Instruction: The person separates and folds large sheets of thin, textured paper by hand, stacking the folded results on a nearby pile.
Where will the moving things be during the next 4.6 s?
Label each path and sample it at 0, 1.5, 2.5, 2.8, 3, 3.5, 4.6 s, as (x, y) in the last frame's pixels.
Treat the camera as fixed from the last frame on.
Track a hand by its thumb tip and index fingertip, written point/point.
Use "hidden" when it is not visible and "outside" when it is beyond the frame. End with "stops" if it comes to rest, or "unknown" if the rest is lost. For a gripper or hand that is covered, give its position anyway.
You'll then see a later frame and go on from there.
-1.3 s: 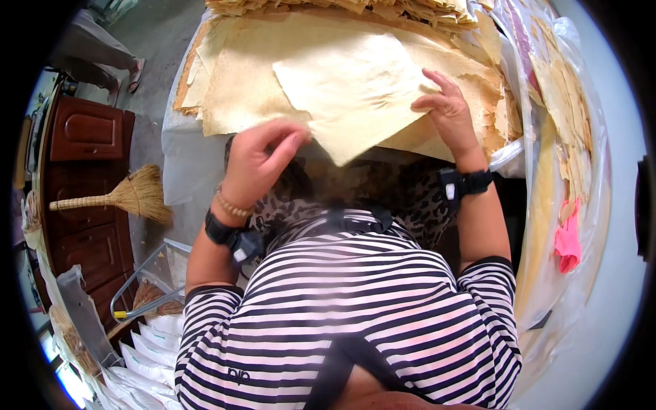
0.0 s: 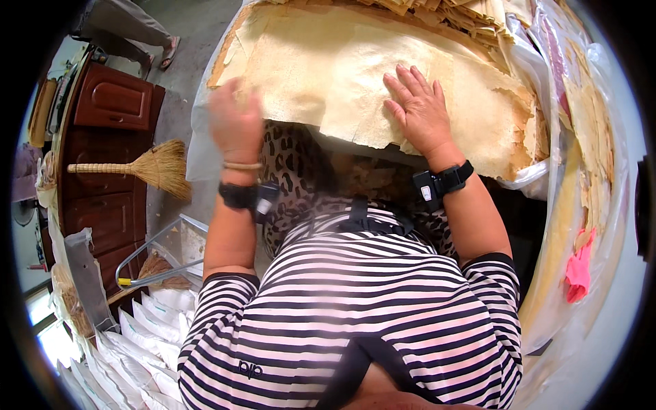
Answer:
large tan paper sheet: (354, 82) (423, 99) (431, 108) (428, 102) (423, 100) (422, 100) (404, 86)
left hand: (255, 88)/(235, 80) (408, 82)/(414, 68) (391, 57)/(372, 45) (396, 39)/(404, 15) (398, 151)/(433, 135) (378, 140)/(395, 122) (353, 91)/(354, 92)
right hand: (387, 100)/(388, 75) (406, 99)/(408, 85) (474, 177)/(464, 175) (469, 179)/(455, 169) (443, 181)/(428, 176) (419, 211)/(414, 199) (448, 135)/(445, 125)

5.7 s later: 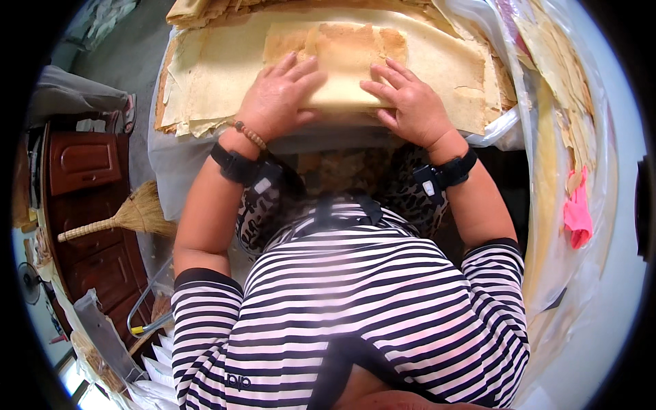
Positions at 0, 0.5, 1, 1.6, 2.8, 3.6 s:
large tan paper sheet: (336, 70) (343, 83) (350, 74) (342, 81) outside outside
large tan paper sheet: (220, 72) (220, 72) (220, 72) (220, 72) (380, 67) (338, 88)
left hand: (315, 109)/(320, 74) (282, 92)/(286, 85) (341, 93)/(340, 48) (313, 100)/(318, 71) (378, 106)/(385, 90) (330, 131)/(349, 117)
right hand: (383, 104)/(368, 78) (414, 75)/(411, 77) (394, 57)/(404, 58) (364, 94)/(370, 58) (439, 124)/(429, 119) (457, 139)/(434, 124)

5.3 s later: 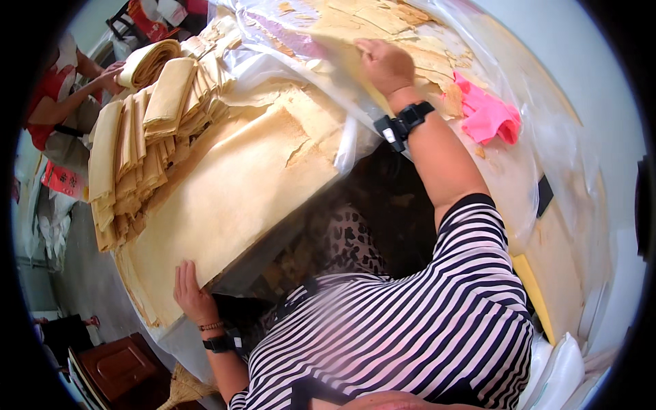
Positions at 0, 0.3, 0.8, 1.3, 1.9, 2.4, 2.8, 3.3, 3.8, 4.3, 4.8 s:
large tan paper sheet: (231, 195) (231, 195) (231, 195) (231, 195) (231, 195) (231, 195) (164, 266) (169, 254) (234, 166) (251, 179) (254, 175)
ragged tan paper piece: (354, 46) (346, 38) outside outside (211, 210) (215, 204) (216, 206) (216, 206) hidden hidden hidden
left hand: (193, 283)/(189, 261) (194, 282)/(189, 261) (196, 282)/(190, 260) (200, 285)/(190, 262) (182, 267)/(186, 257) (164, 252)/(151, 235) (151, 274)/(143, 274) (147, 271)/(153, 263) (253, 158)/(256, 163) (204, 197)/(191, 184) (215, 196)/(204, 181)
right hand: (362, 51)/(355, 42) (376, 39)/(374, 34) outside outside (209, 285)/(196, 274) (219, 224)/(206, 205) (225, 216)/(211, 198) (220, 219)/(209, 201) (227, 228)/(213, 210) (231, 231)/(217, 213) (244, 216)/(231, 199)

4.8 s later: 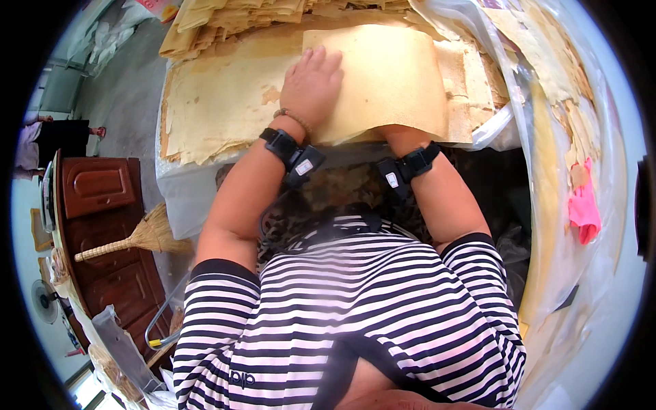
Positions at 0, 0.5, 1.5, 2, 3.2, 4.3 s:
large tan paper sheet: (377, 82) (384, 74) (381, 73) (385, 74) (366, 84) (338, 83)
left hand: (338, 71)/(336, 50) (339, 70)/(339, 59) (340, 116)/(345, 86) (341, 119)/(345, 95) (322, 83)/(317, 89) (334, 154)/(362, 136)
right hand: (361, 109)/(358, 84) (342, 111)/(337, 87) (355, 116)/(348, 97) (385, 131)/(383, 118) (367, 80)/(376, 54) (409, 137)/(390, 141)

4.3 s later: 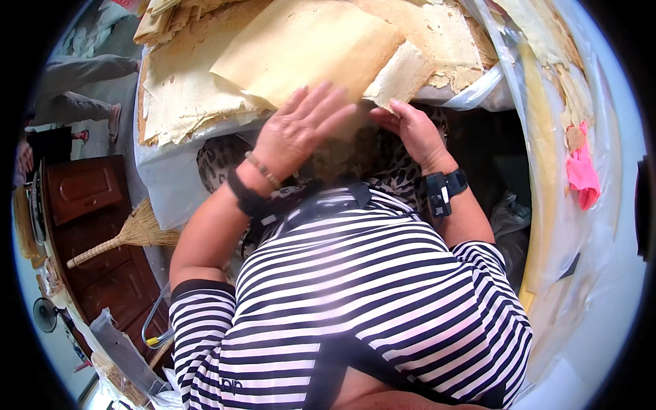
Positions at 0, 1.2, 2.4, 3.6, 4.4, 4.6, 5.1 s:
large tan paper sheet: (318, 53) (313, 85) (336, 47) (347, 31) (336, 48) (335, 42) (339, 42)
left hand: (316, 120)/(344, 98) (263, 128)/(272, 112) (290, 84)/(303, 71) (338, 69)/(344, 41) (280, 51)/(279, 43) (282, 34)/(269, 24) (284, 39)/(268, 14)
right hand: (394, 99)/(375, 104) (405, 86)/(402, 58) (409, 75)/(402, 68) (379, 71)/(372, 39) (399, 37)/(394, 41) (394, 28)/(401, 41) (392, 28)/(401, 36)

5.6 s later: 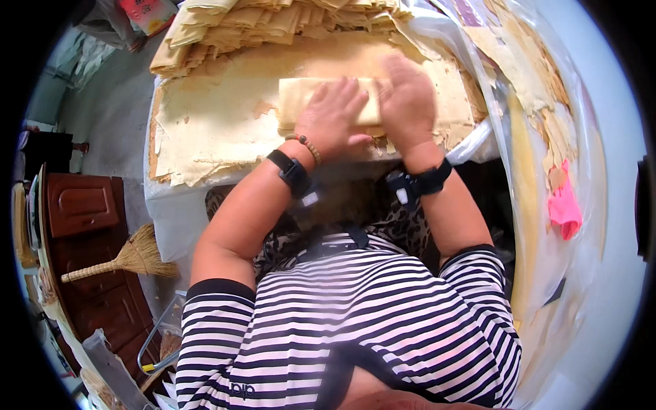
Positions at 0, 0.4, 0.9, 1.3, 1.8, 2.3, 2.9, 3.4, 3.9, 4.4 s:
large tan paper sheet: (338, 105) (347, 101) (354, 93) outside outside hidden hidden hidden hidden hidden
pale yellow paper scrap: hidden hidden (236, 126) (236, 126) (236, 126) (236, 126) (285, 88) (293, 73) (286, 102) (333, 42)
left hand: (367, 135)/(362, 90) (346, 136)/(334, 86) (312, 96)/(321, 86) outside (300, 40)/(300, 16) (275, 162)/(265, 125) (227, 123)/(230, 115) (227, 82)/(225, 75) (251, 168)/(249, 165) (284, 155)/(276, 138)
right hand: (379, 82)/(386, 66) (358, 113)/(365, 82) (409, 82)/(408, 67) (414, 96)/(416, 82) (420, 96)/(422, 86) (425, 90)/(425, 80) (318, 144)/(314, 106) (281, 114)/(291, 98) (272, 137)/(264, 125) (313, 94)/(311, 97)

